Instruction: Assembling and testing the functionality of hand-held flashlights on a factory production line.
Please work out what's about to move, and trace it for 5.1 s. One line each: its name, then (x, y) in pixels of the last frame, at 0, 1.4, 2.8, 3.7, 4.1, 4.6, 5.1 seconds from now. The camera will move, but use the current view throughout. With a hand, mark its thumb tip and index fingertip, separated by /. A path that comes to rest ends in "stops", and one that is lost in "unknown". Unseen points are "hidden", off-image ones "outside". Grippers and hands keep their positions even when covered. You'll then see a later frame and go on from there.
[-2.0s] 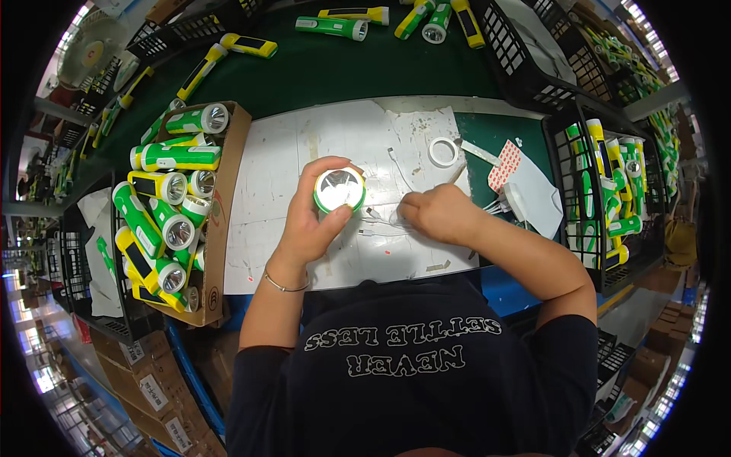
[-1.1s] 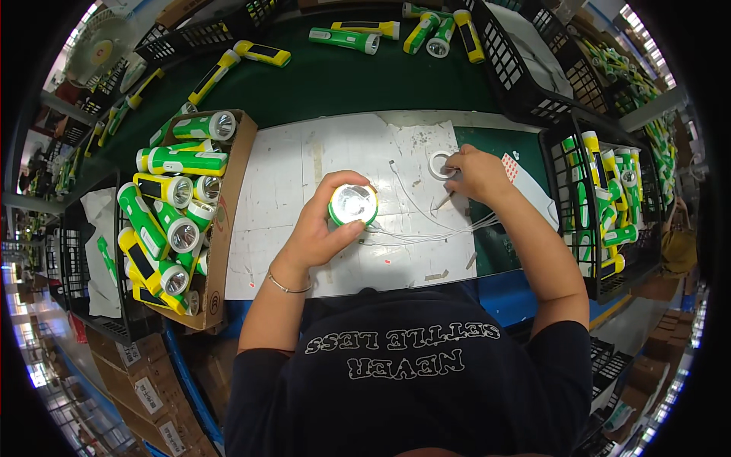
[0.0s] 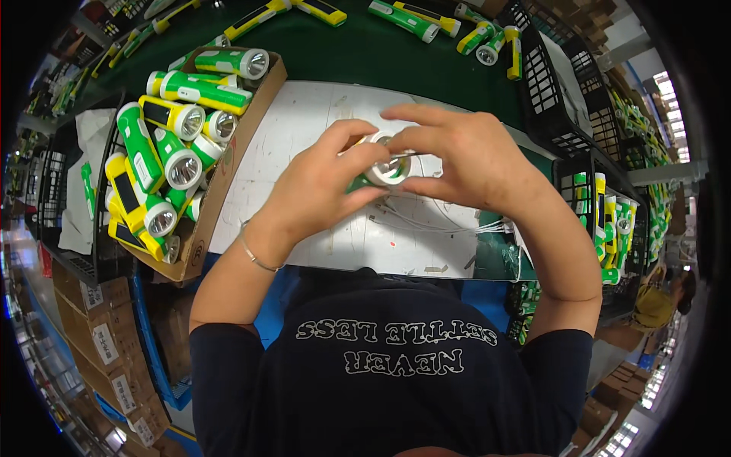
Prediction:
green and yellow flashlight: (375, 167) (397, 157) (383, 159) (355, 167) (363, 198) (378, 185) (426, 211)
white lens ring: (387, 159) (413, 144) (389, 147) hidden hidden hidden hidden
left hand: (379, 196)/(383, 161) (400, 182)/(403, 149) (381, 180)/(386, 142) (318, 160)/(315, 109) (316, 151)/(355, 108) (344, 146)/(372, 96) (464, 242)/(475, 167)
right hand: (409, 184)/(393, 153) (419, 173)/(408, 123) (391, 170)/(423, 148) (377, 230)/(373, 172) (362, 272)/(372, 237) (372, 250)/(389, 211) (391, 205)/(401, 172)

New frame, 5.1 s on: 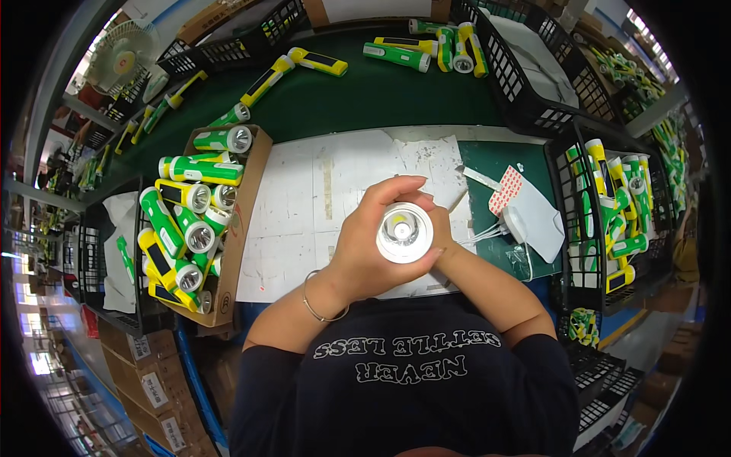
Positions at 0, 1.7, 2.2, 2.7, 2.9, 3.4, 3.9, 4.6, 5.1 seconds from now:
green and yellow flashlight: (404, 234) (388, 217) (380, 205) (406, 208) (495, 155) (374, 204) (357, 214) (376, 210) (379, 199)
white charging cable: (424, 222) (424, 222) (424, 222) (424, 222) (424, 222) (424, 222) (411, 226) (422, 207) (419, 207)
left hand: (433, 255)/(417, 184) (354, 179)/(397, 154) (367, 175)/(393, 181) (393, 186)/(415, 189) (359, 177)/(393, 163) (380, 192)/(383, 178) (375, 225)/(363, 194) (393, 228)/(374, 184) (392, 225)/(369, 177)
right hand: (383, 235)/(385, 203) (386, 277)/(389, 253) (406, 253)/(397, 261) (397, 258)/(396, 255) (474, 221)/(475, 215) (462, 218)/(463, 216) (396, 196)/(404, 186) (404, 208)/(405, 209) (402, 208)/(404, 211)

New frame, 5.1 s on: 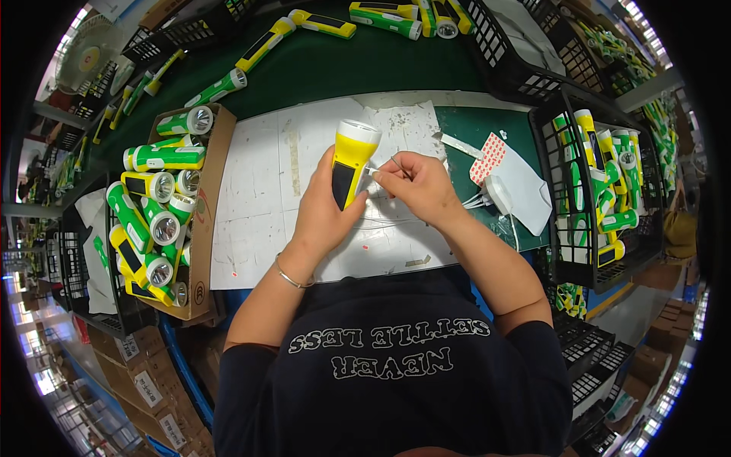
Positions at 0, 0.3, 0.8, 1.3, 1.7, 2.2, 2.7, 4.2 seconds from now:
green and yellow flashlight: (348, 171) (350, 170) (356, 176) (376, 223) (377, 216) (376, 227) (375, 226) (428, 160)
white charging cable: (391, 178) (392, 169) (409, 214) stops
left hand: (364, 199)/(336, 148) (360, 195)/(332, 145) (359, 202)/(340, 154) (390, 245)/(397, 204) (384, 241)/(379, 203) (398, 252)/(405, 224) (393, 251)/(403, 225) (337, 163)/(357, 135)
right hand: (373, 180)/(377, 182) (370, 177)/(374, 181) (397, 130)/(399, 111) (394, 162)/(385, 164) (393, 159)/(393, 171) (397, 160)/(394, 172) (396, 134)/(389, 166) (434, 218)/(451, 177)

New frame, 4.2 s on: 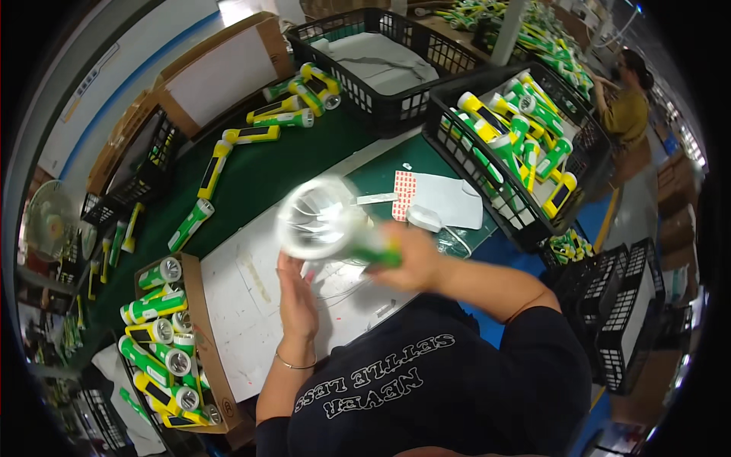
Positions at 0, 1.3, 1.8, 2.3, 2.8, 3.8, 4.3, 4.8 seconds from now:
green and yellow flashlight: (343, 231) (476, 113) stops
green and yellow flashlight: (286, 119) (303, 120) (311, 269) (308, 271) (301, 268) (305, 289) (313, 292) (307, 291)
white charging cable: (333, 283) (333, 283) (333, 283) (343, 247) (307, 263) (313, 247) stops
left hand: (277, 268)/(286, 237) (279, 238)/(254, 218) (285, 248)/(312, 238) (282, 247)/(310, 249) (281, 248)/(293, 241) (307, 275)/(298, 260) (304, 319)/(295, 293) (280, 330)/(268, 312)
right hand: (365, 274)/(364, 235) (298, 129)/(294, 105) (323, 246)/(318, 255) (336, 221)/(336, 217) (330, 280)/(332, 273) (324, 246)/(343, 239) (351, 289)/(324, 258) (356, 282)/(327, 246)

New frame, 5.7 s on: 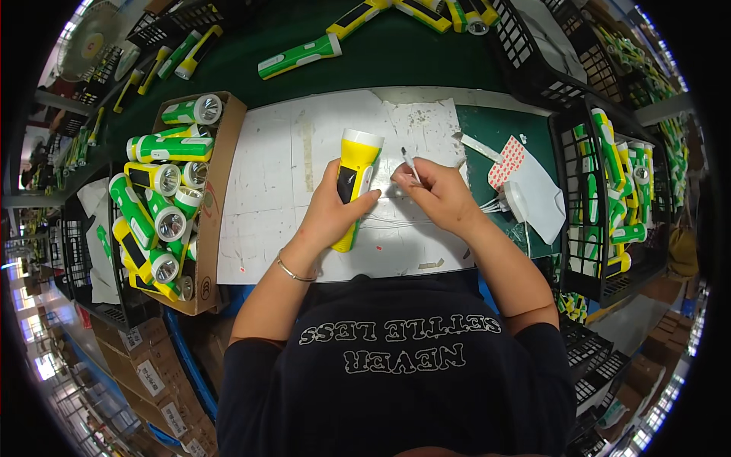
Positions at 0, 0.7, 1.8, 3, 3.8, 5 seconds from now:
green and yellow flashlight: (353, 189) (367, 193) (376, 190) (390, 193) (389, 208) (392, 186)
white charging cable: (416, 175) (405, 195) (411, 193) (434, 205) stops
left hand: (378, 196)/(358, 167) (386, 211)/(367, 174) (385, 210)/(366, 173) (390, 221)/(377, 177) (391, 231)/(384, 191) (381, 155)/(401, 168)
right hand: (400, 182)/(406, 183) (392, 188)/(406, 223) (399, 189)/(412, 221) (392, 157)/(400, 145) (404, 153)/(405, 162) (384, 245)/(388, 239)

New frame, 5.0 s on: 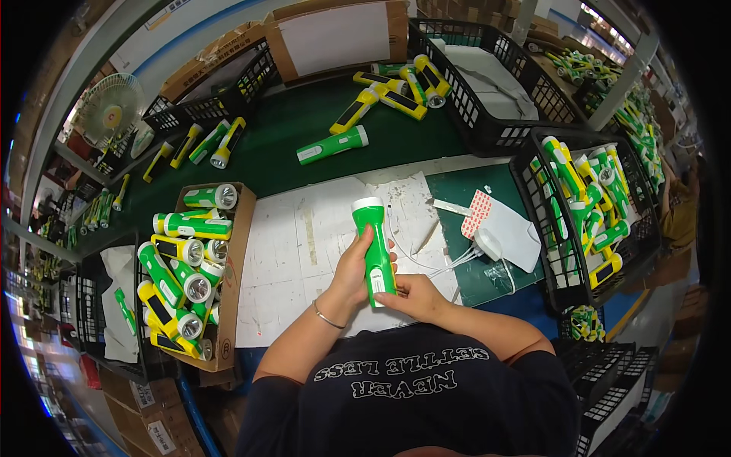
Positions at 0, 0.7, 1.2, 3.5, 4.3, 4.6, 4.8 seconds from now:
green and yellow flashlight: (376, 251) (435, 232) (577, 178) hidden hidden hidden hidden
green and yellow flashlight: (332, 145) (332, 145) (338, 147) (352, 258) (360, 269) (339, 269) (333, 260)
white charging cable: (407, 254) (407, 254) (407, 254) (407, 254) (407, 254) (398, 243) (383, 234)
left hand: (363, 228)/(382, 237) (334, 203)/(369, 201) (339, 161)/(327, 140) (355, 236)/(357, 232) (345, 300)/(343, 272) (357, 284)/(344, 251) (354, 269)/(332, 239)
right hand: (376, 300)/(380, 297) (433, 277)/(446, 258) (563, 197)/(584, 195) (370, 266)/(393, 264) (397, 277)/(375, 235) (385, 237)/(396, 219) (382, 234)/(389, 228)

